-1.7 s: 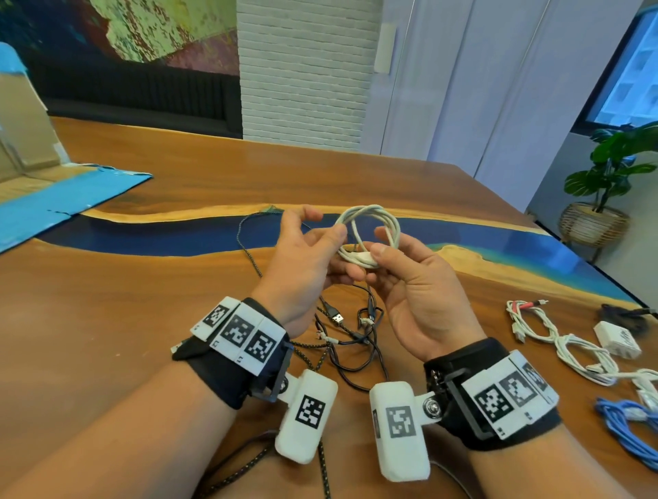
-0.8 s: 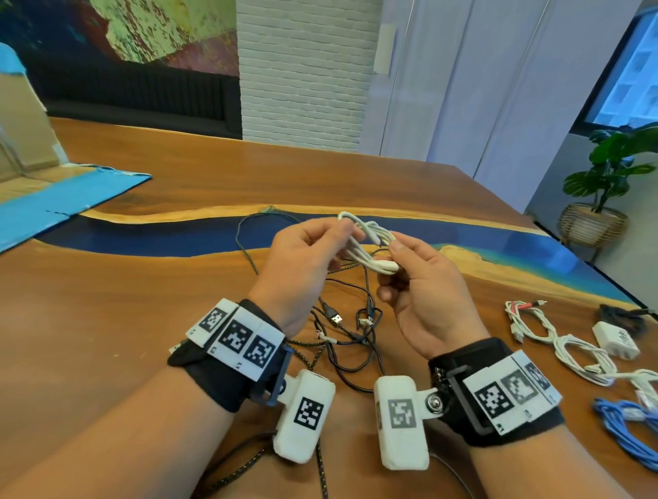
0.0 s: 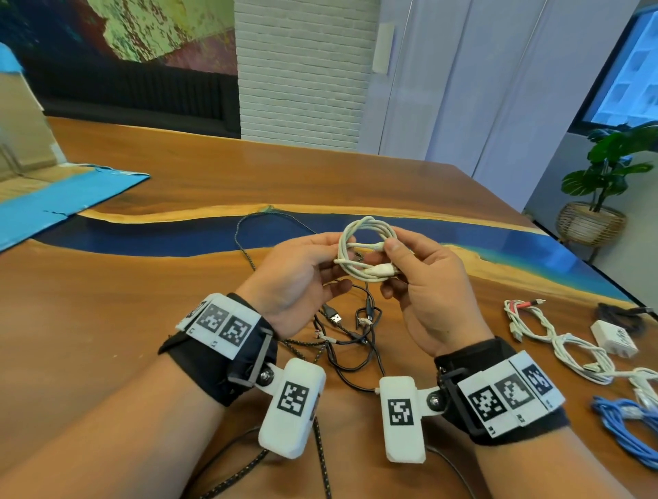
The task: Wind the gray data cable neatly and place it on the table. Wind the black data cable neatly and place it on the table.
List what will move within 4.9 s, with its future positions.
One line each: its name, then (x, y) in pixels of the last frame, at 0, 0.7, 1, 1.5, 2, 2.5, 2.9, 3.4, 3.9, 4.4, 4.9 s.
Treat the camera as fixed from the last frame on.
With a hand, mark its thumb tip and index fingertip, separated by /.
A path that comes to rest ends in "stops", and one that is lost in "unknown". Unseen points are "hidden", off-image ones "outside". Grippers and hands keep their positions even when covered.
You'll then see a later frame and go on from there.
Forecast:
light gray data cable: (367, 249) (344, 245) (342, 247) (392, 238) (550, 335) (572, 380) stops
black data cable: (350, 334) (350, 334) (350, 334) (350, 334) (350, 334) (350, 334) (350, 334) (353, 268) (370, 241) (362, 260) (364, 269)
left hand: (342, 248)/(360, 247) (335, 227)/(331, 211) (337, 241)/(333, 222) (326, 221)/(336, 220) (316, 236)/(334, 236) (309, 224)/(327, 226) (315, 230)/(327, 230) (329, 233)/(337, 240) (339, 236)/(355, 245) (320, 247)/(325, 231) (339, 239)/(353, 244)
right hand: (388, 243)/(378, 232) (369, 261)/(365, 242) (373, 257)/(366, 241) (412, 244)/(401, 231) (549, 309)/(528, 312) (571, 331)/(546, 328) (405, 308)/(393, 295) (376, 260)/(379, 270) (393, 233)/(373, 223) (387, 275)/(383, 247) (385, 272)/(388, 254)

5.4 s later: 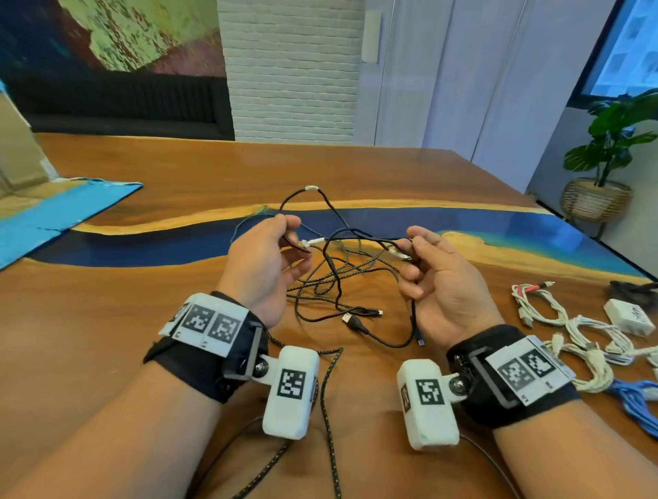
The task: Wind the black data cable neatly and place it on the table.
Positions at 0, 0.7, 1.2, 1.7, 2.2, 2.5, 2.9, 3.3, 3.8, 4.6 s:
black data cable: (350, 257) (368, 279) (358, 257) (374, 286) (362, 280) (352, 249) (343, 254) (351, 265) (366, 277) (360, 294)
left hand: (284, 219)/(302, 221) (346, 246)/(357, 255) (316, 220)/(328, 224) (354, 248)/(363, 239) (338, 234)/(337, 240) (248, 193)/(262, 200) (217, 203)/(229, 194) (264, 188)/(282, 192) (320, 215)/(327, 208) (344, 232)/(348, 269)
right hand: (413, 241)/(409, 229) (404, 235)/(396, 213) (402, 241)/(383, 239) (392, 243)/(369, 246) (388, 245)/(369, 255) (434, 239)/(421, 240) (455, 238)/(440, 234) (422, 249)/(419, 224) (384, 234)/(376, 263) (387, 241)/(378, 223)

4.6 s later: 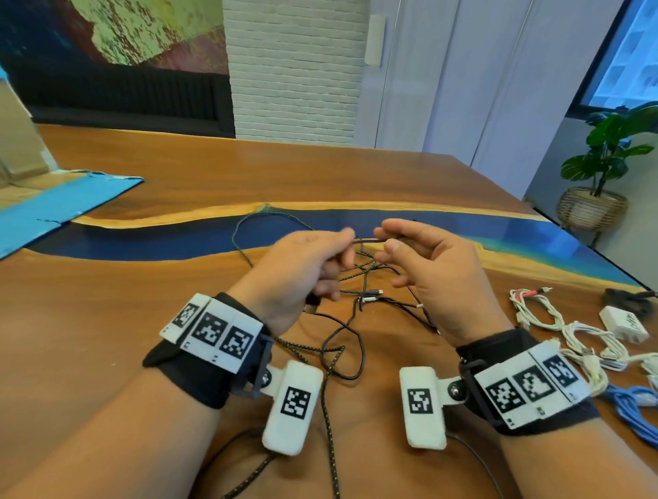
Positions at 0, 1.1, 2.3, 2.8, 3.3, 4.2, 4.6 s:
black data cable: (362, 293) (328, 265) (333, 266) (352, 263) (325, 254) (328, 232) (341, 263)
left hand: (349, 232)/(351, 268) (309, 202)/(334, 185) (337, 234)/(354, 222) (337, 221)/(349, 250) (320, 225)/(331, 213) (297, 193)/(327, 200) (342, 246)/(360, 243)
right hand: (390, 242)/(382, 224) (343, 288)/(324, 282) (352, 285)/(349, 311) (381, 259)/(367, 268) (345, 319)/(325, 315) (368, 282)/(345, 281) (351, 278)/(347, 302)

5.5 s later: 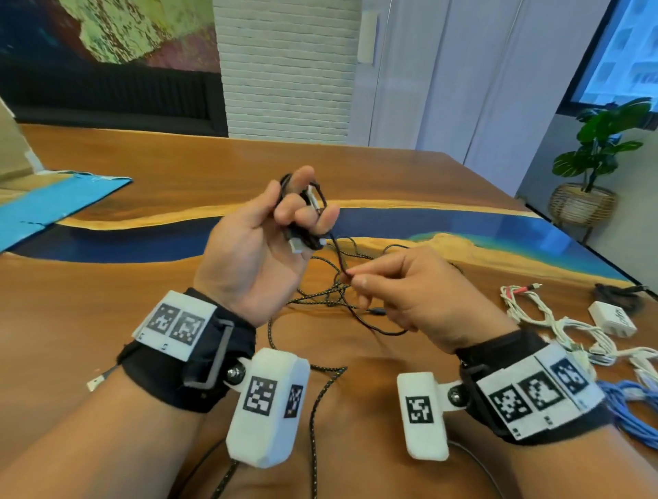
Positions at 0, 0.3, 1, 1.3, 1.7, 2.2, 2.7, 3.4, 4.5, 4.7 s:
black data cable: (306, 216) (332, 271) (321, 243) (336, 274) (344, 276) (303, 230) (330, 260) (339, 268) (355, 276) (353, 275)
left hand: (279, 184)/(315, 180) (338, 261)/(356, 263) (306, 210)/(341, 211) (341, 256)/(361, 279) (341, 222)/(346, 266) (272, 191)/(289, 212) (316, 210)/(322, 242) (327, 219)/(334, 256) (343, 225)/(354, 254) (339, 226)/(344, 257)
right hand: (357, 277)/(344, 277) (341, 282)/(353, 307) (341, 299)/(320, 306) (355, 263)/(358, 295) (390, 237)/(381, 249) (375, 250)/(359, 271) (369, 255)/(354, 240) (360, 253)/(336, 261) (339, 265)/(347, 235) (356, 248)/(357, 229)

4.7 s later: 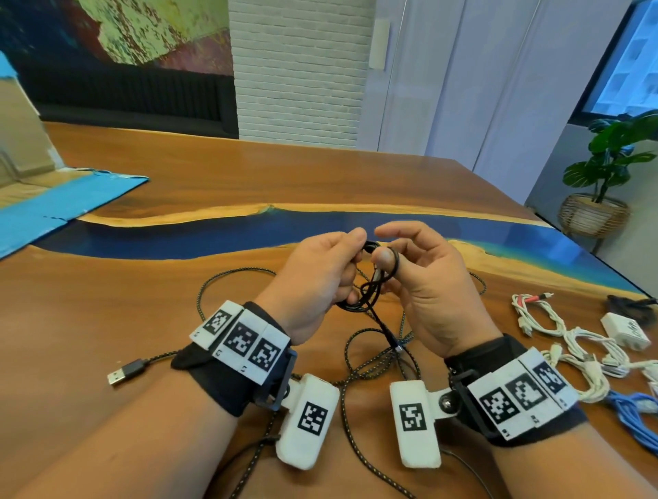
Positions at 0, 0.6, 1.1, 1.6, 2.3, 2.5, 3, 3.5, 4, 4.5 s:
black data cable: (370, 278) (354, 272) (354, 265) (372, 269) (361, 260) (370, 270) (359, 261) (353, 260) (344, 236) (365, 233)
left hand: (357, 230)/(361, 260) (345, 229)/(347, 257) (345, 229)/(340, 247) (354, 230)/(362, 250) (356, 231)/(359, 254) (363, 236)/(363, 262) (348, 228)/(349, 256) (346, 220)/(337, 251) (321, 207)/(331, 232) (345, 221)/(355, 242)
right hand: (376, 252)/(375, 233) (383, 256)/(379, 238) (400, 259)/(388, 256) (376, 259)/(365, 265) (369, 262)/(363, 259) (379, 266)/(368, 260) (366, 271)/(380, 246) (386, 261)/(382, 254) (353, 281)/(358, 287) (383, 257)/(365, 246)

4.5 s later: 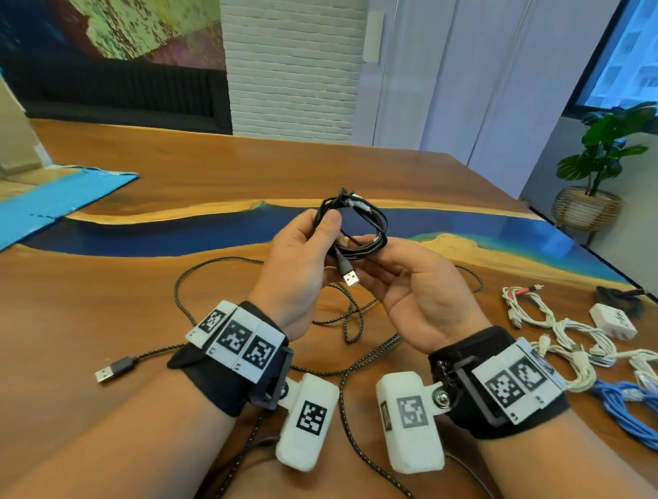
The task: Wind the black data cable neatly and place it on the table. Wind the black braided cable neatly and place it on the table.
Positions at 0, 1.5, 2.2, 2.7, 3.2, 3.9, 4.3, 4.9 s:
black data cable: (353, 226) (363, 235) (508, 247) outside outside hidden hidden hidden
black braided cable: (352, 334) (352, 334) (352, 334) (352, 334) (352, 334) (351, 333) (341, 305) (344, 298)
left hand: (333, 215)/(343, 237) (333, 227)/(333, 239) (306, 208)/(323, 232) unknown
right hand: (372, 251)/(353, 240) (376, 245)/(373, 232) (535, 247)/(525, 228) outside outside (369, 353)/(358, 348) (385, 224)/(384, 227) (399, 256)/(380, 249)

